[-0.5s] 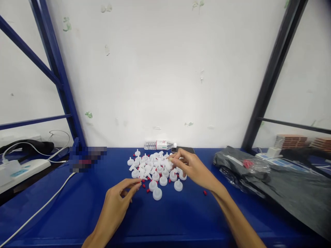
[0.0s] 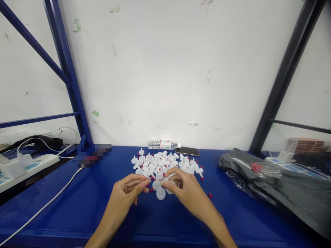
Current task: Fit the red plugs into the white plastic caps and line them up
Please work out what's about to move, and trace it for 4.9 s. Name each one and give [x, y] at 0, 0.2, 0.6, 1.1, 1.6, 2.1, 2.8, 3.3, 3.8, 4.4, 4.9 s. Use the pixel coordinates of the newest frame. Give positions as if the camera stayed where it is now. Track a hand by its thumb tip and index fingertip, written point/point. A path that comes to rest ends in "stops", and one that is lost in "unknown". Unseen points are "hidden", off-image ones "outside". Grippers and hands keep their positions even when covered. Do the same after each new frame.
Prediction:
white plastic cap: [165, 182] [158, 190] [160, 188] [157, 190] [135, 164] [125, 153] [126, 155] stops
white plastic cap: [161, 194] [161, 194] [161, 194] [161, 194] [161, 194] [161, 194] [168, 182] [168, 182] [161, 194] [161, 192] [120, 150]
small red plug: [150, 180] [154, 186] [153, 185] [151, 186] hidden hidden hidden [126, 152] stops
small red plug: hidden hidden hidden hidden [152, 190] [152, 190] [152, 190] [153, 188] [153, 185] [157, 188] [120, 145]
left hand: [149, 180]/[147, 180] [154, 186]/[152, 186] [153, 186]/[153, 187] [156, 191]/[153, 187] [136, 160]/[134, 158] [127, 151]/[125, 148] [138, 159]/[138, 158] [150, 189]/[153, 191] [152, 184]/[153, 185] [159, 190]/[159, 189] [122, 145]/[119, 145]
right hand: [161, 182]/[164, 181] [147, 200]/[151, 185] [148, 193]/[152, 179] [146, 190]/[154, 179] [177, 166]/[168, 163] [163, 177]/[163, 179] [169, 177]/[170, 179] [167, 176]/[168, 179] [151, 200]/[153, 183] [151, 199]/[153, 183] [159, 179]/[157, 174]

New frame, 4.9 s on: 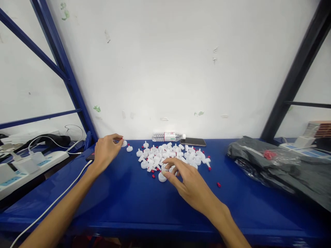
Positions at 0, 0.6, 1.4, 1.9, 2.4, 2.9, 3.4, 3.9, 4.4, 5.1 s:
white plastic cap: [162, 177] [162, 177] [162, 184] [170, 170] [166, 189] [169, 173] [172, 175] [172, 171] stops
small red plug: [123, 138] [123, 145] stops
left hand: [125, 139]/[122, 139] [125, 145]/[123, 143] [126, 140]/[123, 136] [154, 182]/[152, 176] [154, 181]/[152, 177] [156, 180]/[154, 175] [155, 171]/[154, 165] [157, 166]/[159, 161] [157, 166]/[160, 159] [158, 169]/[163, 164]
right hand: [164, 171]/[161, 165] [167, 175]/[162, 169] [165, 188]/[163, 183] [169, 175]/[169, 168] [163, 193]/[165, 188] [168, 175]/[168, 171] [171, 175]/[172, 179] [175, 164]/[175, 164] [171, 171]/[171, 163] [169, 173]/[169, 164]

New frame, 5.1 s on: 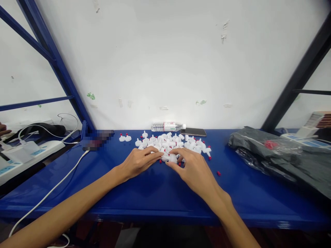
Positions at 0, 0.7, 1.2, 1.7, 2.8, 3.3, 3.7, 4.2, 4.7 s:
white plastic cap: [172, 158] [171, 159] [151, 143] hidden [128, 139] [134, 141] stops
small red plug: [163, 154] [166, 157] hidden hidden hidden hidden hidden [135, 137] [135, 137]
left hand: [158, 159]/[162, 154] [159, 160]/[165, 156] [150, 147]/[152, 141] [134, 143]/[133, 138] [136, 138]/[134, 135] [141, 139]/[139, 135] [142, 138]/[140, 134] [161, 159]/[162, 154] [159, 166]/[160, 161]
right hand: [169, 162]/[169, 154] [167, 165]/[168, 155] [170, 154]/[170, 144] [173, 152]/[170, 147] [174, 154]/[168, 153] [174, 154]/[168, 153] [174, 153]/[169, 148] [170, 157]/[173, 149] [173, 152]/[177, 149]

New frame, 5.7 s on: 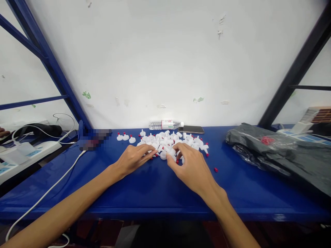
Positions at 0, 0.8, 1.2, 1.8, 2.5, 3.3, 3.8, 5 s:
white plastic cap: [172, 155] [168, 156] [167, 156] [167, 155] [145, 133] [128, 141] [115, 144] hidden
small red plug: [156, 152] [157, 149] [159, 150] [160, 149] [141, 131] [127, 136] hidden hidden
left hand: [154, 155]/[154, 150] [153, 153]/[157, 149] [153, 155]/[158, 151] [154, 155]/[159, 150] [138, 137]/[139, 132] [127, 143]/[125, 139] [117, 144]/[115, 139] [120, 134]/[116, 128]
right hand: [169, 155]/[172, 154] [165, 160]/[169, 157] [164, 160]/[169, 157] [165, 159]/[167, 153] [168, 150]/[166, 147] [168, 151]/[165, 151] stops

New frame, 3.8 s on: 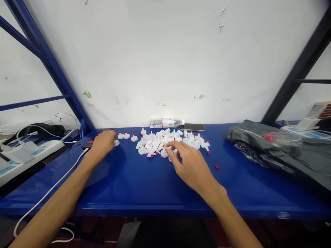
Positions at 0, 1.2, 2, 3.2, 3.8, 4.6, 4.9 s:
left hand: [118, 143]/[115, 138] [121, 132]/[117, 127] [142, 145]/[140, 142] [150, 144]/[150, 146] [148, 153]/[147, 153] [150, 155]/[148, 154] [151, 157]/[149, 158]
right hand: [168, 149]/[165, 149] [168, 150]/[164, 150] [168, 151]/[166, 152] [166, 151]/[168, 142] stops

